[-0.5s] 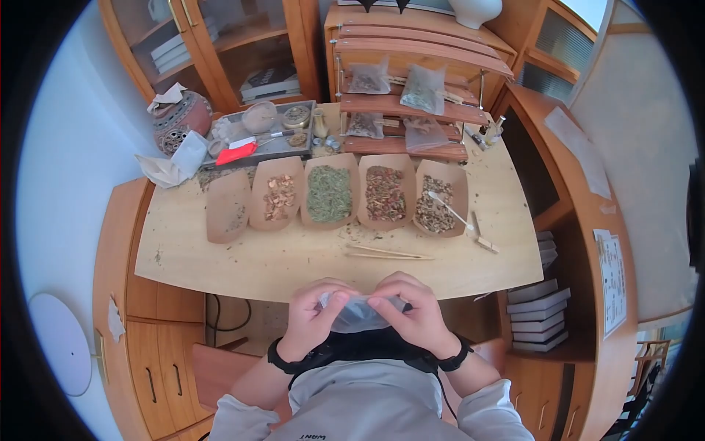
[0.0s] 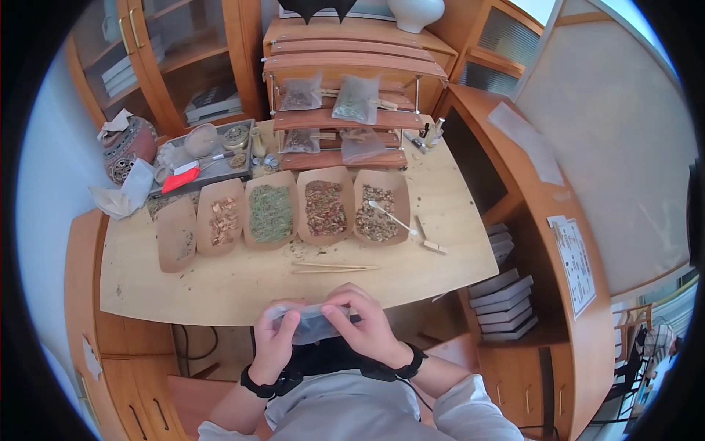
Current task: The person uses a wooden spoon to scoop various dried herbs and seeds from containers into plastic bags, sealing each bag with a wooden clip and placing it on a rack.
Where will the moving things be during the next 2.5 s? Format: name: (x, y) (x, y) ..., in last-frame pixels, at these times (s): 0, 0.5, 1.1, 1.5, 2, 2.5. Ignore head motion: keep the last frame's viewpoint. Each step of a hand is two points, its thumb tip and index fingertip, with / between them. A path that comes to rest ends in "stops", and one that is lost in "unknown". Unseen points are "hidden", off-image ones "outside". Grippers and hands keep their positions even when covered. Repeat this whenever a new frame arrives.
wooden clip: (434, 247) (436, 249) (437, 259) (333, 313) (320, 314) (317, 317)
left hand: (295, 311)/(302, 308) (281, 306)/(288, 310) (286, 308)/(289, 312) (301, 322)/(303, 322) (302, 326)/(303, 325) (304, 328)/(305, 325)
right hand: (326, 311)/(327, 307) (439, 251)/(439, 245) (430, 265)/(432, 254) (348, 317)/(340, 305) (335, 315)/(331, 307) (335, 320)/(326, 299)

